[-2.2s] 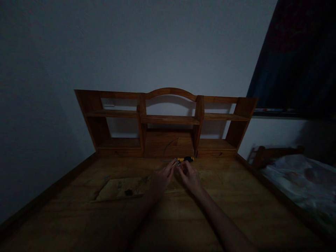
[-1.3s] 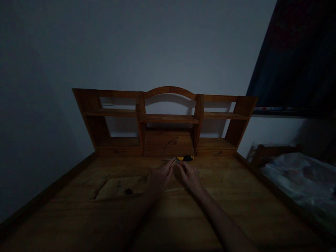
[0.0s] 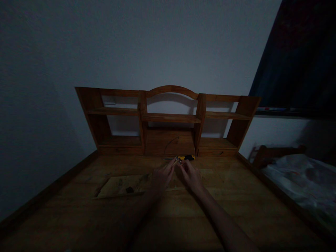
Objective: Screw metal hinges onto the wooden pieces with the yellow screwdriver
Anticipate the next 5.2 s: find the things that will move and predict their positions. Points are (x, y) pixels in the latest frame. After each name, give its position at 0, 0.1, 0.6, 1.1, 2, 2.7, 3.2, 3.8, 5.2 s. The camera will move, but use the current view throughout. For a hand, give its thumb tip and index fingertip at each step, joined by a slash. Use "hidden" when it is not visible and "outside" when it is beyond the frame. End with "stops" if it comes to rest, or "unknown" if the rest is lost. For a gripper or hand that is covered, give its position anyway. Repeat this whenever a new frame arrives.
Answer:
left hand: (173, 168)/(176, 158) (174, 167)/(176, 158) (173, 168)/(177, 158) (173, 168)/(177, 158) (173, 172)/(181, 163) (175, 172)/(182, 163) (175, 172)/(182, 164) (169, 170)/(179, 159) (172, 168)/(177, 157)

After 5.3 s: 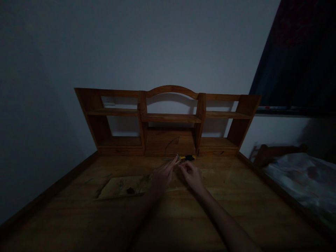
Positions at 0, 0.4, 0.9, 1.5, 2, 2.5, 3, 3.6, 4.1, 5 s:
right hand: (180, 166)/(180, 168) (180, 166)/(180, 168) (180, 165)/(181, 167) (181, 164)/(183, 166) stops

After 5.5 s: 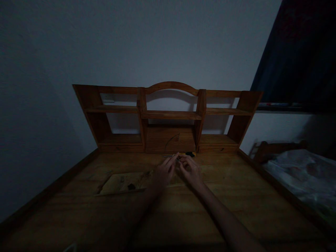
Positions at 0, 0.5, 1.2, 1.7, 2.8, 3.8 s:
small tan wooden piece with metal hinge: (175, 158) (175, 161) (175, 161) (174, 164) (170, 160) (167, 159)
clear plastic scrap: (179, 160) hidden hidden (183, 158) (123, 163) (94, 180)
left hand: (174, 164)/(178, 153) (175, 163)/(180, 158) (175, 163)/(179, 157) (170, 160)/(173, 154) (170, 156)/(170, 154) (170, 158)/(165, 150)
right hand: (181, 163)/(179, 163) (181, 164)/(178, 162) (181, 163)/(179, 163) (186, 158)/(185, 158) (123, 167)/(122, 166) (169, 154)/(166, 152)

